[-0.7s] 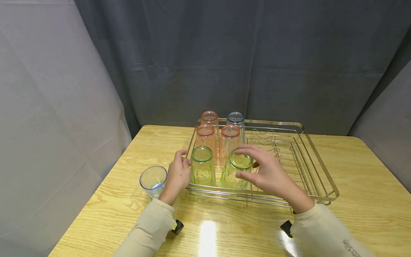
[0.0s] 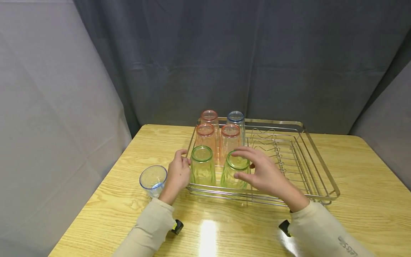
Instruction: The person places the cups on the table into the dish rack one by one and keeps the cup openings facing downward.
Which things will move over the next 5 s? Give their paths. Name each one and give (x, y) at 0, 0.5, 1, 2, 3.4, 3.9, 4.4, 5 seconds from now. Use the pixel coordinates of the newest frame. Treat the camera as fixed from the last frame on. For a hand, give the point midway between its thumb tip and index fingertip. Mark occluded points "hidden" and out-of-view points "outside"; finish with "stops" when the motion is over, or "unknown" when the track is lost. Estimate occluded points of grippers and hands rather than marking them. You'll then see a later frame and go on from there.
left hand: (194, 153) (193, 153) (194, 154) (194, 154) (188, 156) (168, 153) (170, 162) (176, 167)
right hand: (237, 164) (237, 162) (240, 161) (300, 157) (324, 162) stops

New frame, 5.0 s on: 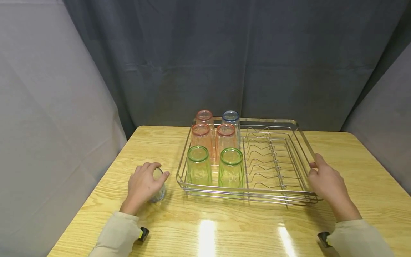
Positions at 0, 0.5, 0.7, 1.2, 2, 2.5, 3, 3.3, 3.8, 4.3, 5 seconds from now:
blue translucent cup: (155, 185) (156, 185) (155, 185) (152, 178) (143, 167) (161, 170) (184, 172) (190, 173) (193, 174) (197, 175) (203, 177)
left hand: (172, 168) (171, 171) (168, 170) (161, 159) (146, 150) (164, 152) (187, 153) (192, 154) (195, 155) (199, 156) (208, 158)

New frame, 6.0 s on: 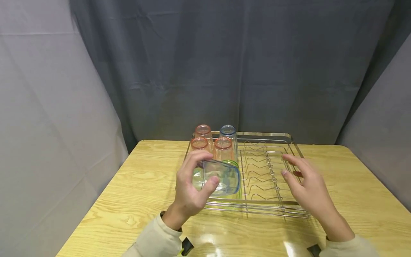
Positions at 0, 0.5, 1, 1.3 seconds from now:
blue translucent cup: (220, 178) (229, 182) (233, 187) hidden
left hand: (221, 166) (229, 171) (231, 174) unknown
right hand: (285, 162) (252, 175) (245, 183) unknown

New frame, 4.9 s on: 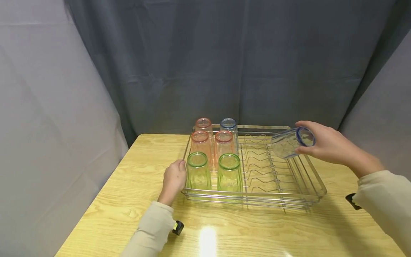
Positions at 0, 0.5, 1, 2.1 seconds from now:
blue translucent cup: (292, 142) (286, 149) (285, 149) hidden
right hand: (296, 137) (290, 141) (288, 141) unknown

